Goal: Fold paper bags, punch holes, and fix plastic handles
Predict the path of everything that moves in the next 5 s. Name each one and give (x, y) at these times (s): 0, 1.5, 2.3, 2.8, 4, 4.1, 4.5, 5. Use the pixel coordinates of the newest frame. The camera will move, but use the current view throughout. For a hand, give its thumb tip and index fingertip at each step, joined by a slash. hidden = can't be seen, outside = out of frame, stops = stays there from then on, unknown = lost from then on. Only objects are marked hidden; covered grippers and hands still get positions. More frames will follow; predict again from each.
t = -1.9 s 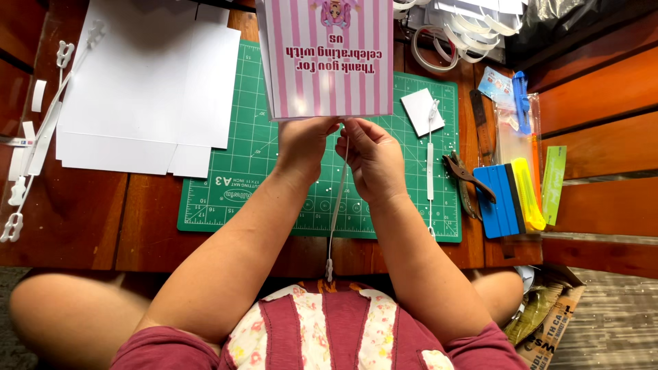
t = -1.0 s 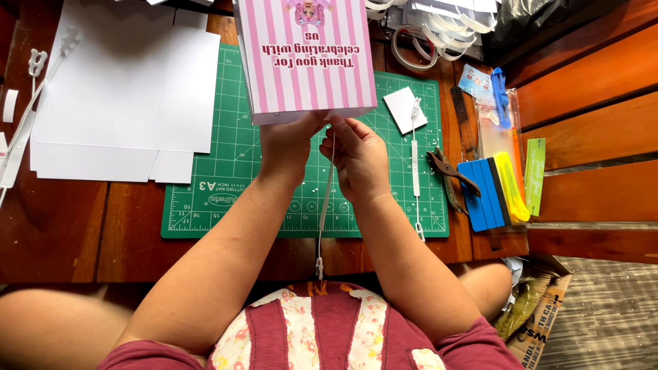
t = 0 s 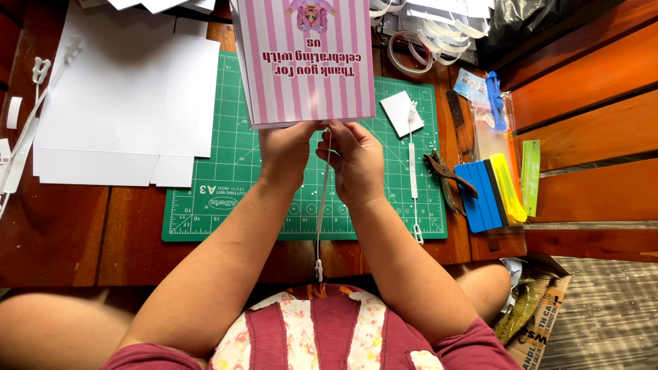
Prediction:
pink striped paper bag: (305, 60) (314, 46) (326, 42) (336, 44) (333, 47) (334, 47) (306, 46) (296, 37)
white plastic handle: (322, 203) (332, 204) (309, 215) (307, 216) (302, 217) (302, 216) (357, 243) (375, 237)
left hand: (332, 109)/(320, 101) (291, 98)/(289, 100) (293, 113)/(294, 94) (302, 123)/(312, 114) (310, 123)/(307, 116) (310, 124)/(307, 115) (253, 93)/(272, 93) (248, 97)/(257, 82)
right hand: (332, 121)/(329, 126) (343, 123)/(342, 126) (307, 130)/(310, 141) (307, 132)/(307, 141) (311, 138)/(310, 144) (311, 137)/(309, 142) (320, 190)/(311, 172) (324, 129)/(338, 96)

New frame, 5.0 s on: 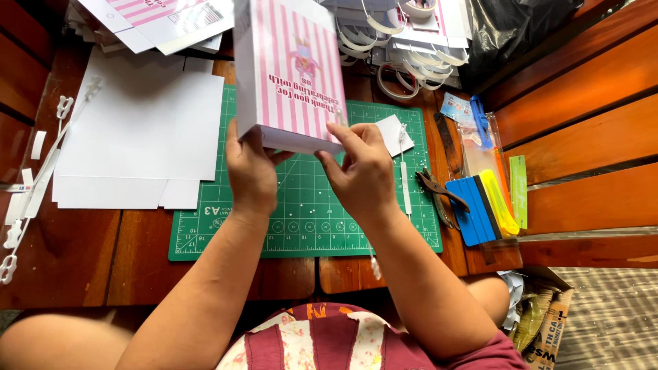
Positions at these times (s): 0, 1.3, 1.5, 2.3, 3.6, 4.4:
pink striped paper bag: (293, 74) (282, 76) (287, 86) (305, 111) (309, 94) (277, 74)
white plastic handle: (370, 250) hidden hidden hidden (371, 194) (333, 227)
small white card: (396, 135) (390, 127) (386, 129) (366, 90) (314, 111) (285, 78)
left hand: (252, 126)/(260, 112) (270, 144)/(256, 119) (286, 143)/(268, 126) (282, 158)/(289, 143) (323, 161)/(311, 144) (311, 131)/(299, 130)
right hand: (320, 151)/(331, 123) (368, 143)/(382, 128) (373, 145)/(403, 123) (360, 109)/(368, 79) (346, 106)/(335, 123) (330, 167)/(327, 159)

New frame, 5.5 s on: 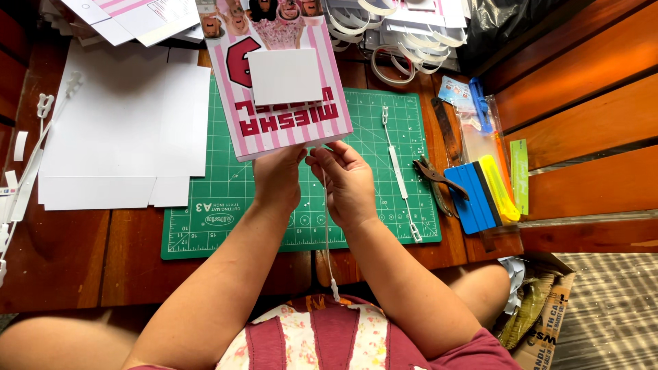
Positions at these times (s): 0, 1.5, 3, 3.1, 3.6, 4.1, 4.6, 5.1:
pink striped paper bag: (276, 74) (280, 75) (283, 77) (290, 75) (292, 71) (304, 73) stops
white plastic handle: (327, 226) (322, 224) (327, 227) (332, 227) (317, 229) (308, 233) stops
small white card: (285, 76) (289, 79) (290, 83) (298, 80) (302, 77) (314, 78) stops
left hand: (307, 135)/(300, 138) (309, 137)/(301, 143) (305, 133)/(301, 142) (283, 134)/(283, 129) (271, 149)/(261, 129) (282, 148)/(284, 132) (287, 148)/(294, 135) (289, 148)/(294, 139)
right hand: (317, 149)/(321, 141) (317, 146)/(316, 151) (320, 148)/(322, 151) (326, 146)/(327, 148) (308, 151)/(309, 154) (293, 154)/(292, 160) (294, 153)/(294, 162) (299, 152)/(298, 161)

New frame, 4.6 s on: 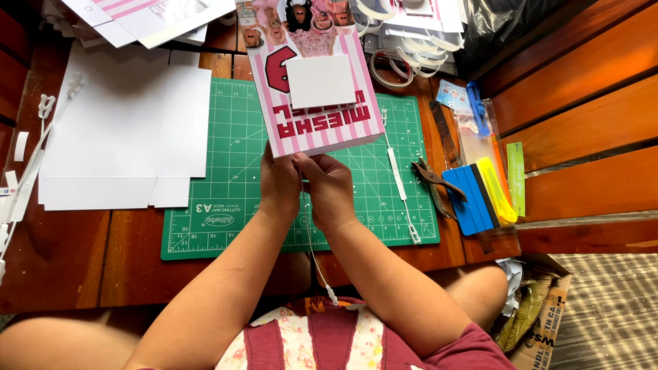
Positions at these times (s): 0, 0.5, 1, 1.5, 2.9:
pink striped paper bag: (311, 74) (311, 74) (313, 75) (309, 75) (296, 92)
white plastic handle: (309, 232) (312, 231) (312, 231) (312, 231) (420, 198)
small white card: (321, 81) (320, 78) (322, 83) (319, 81) (301, 98)
left hand: (288, 148)/(295, 135) (290, 147)/(295, 139) (288, 147)/(294, 144) (290, 151)/(294, 143) (268, 147)/(280, 141)
right hand: (296, 153)/(295, 161) (300, 151)/(299, 161) (296, 153)/(295, 162) (298, 153)/(296, 162) (390, 135)/(390, 122)

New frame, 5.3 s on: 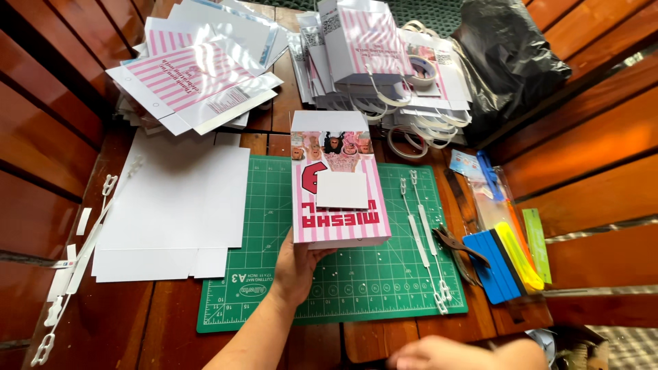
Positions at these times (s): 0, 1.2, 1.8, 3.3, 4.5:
pink striped paper bag: (336, 180) (326, 192) (322, 197) (306, 174) (303, 176)
small white card: (341, 190) (332, 205) (328, 207) (321, 189) (321, 191)
metal hole punch pliers: (456, 250) (456, 250) (454, 243) (358, 250) (359, 249)
left hand: (307, 229)/(320, 217) (344, 232)/(342, 235) (341, 233)/(336, 231) (344, 221)/(332, 213) (346, 224)/(334, 215)

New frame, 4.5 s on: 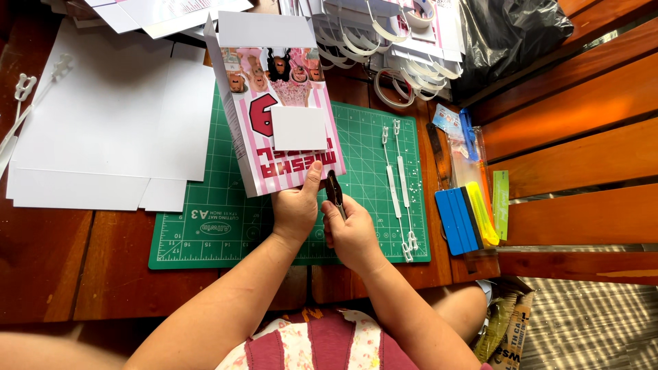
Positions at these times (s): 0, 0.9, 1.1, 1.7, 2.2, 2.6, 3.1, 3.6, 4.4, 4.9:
pink striped paper bag: (280, 108) (277, 112) (285, 111) (290, 111) (290, 112) (288, 113) (284, 119) (284, 121) (295, 130) (295, 130)
metal hole punch pliers: (335, 195) (332, 198) (335, 195) (337, 195) (337, 194) (337, 194) (333, 194) (347, 215) (395, 187) (444, 197)
left hand: (324, 168)/(311, 157) (320, 167)/(307, 158) (324, 170)/(311, 159) (326, 178)/(316, 168) (324, 179)/(316, 170) (325, 177)/(314, 167) (322, 177)/(313, 172) (308, 165)/(301, 160) (342, 191)/(349, 205) (365, 207)/(371, 211)
right hand: (325, 201)/(321, 214) (326, 203)/(321, 209) (329, 200)/(322, 205) (329, 199)/(322, 207) (326, 198)/(321, 213) (327, 197)/(323, 214) (324, 195)/(322, 215) (334, 221)/(337, 225) (376, 186)/(376, 188) (423, 198)/(419, 195)

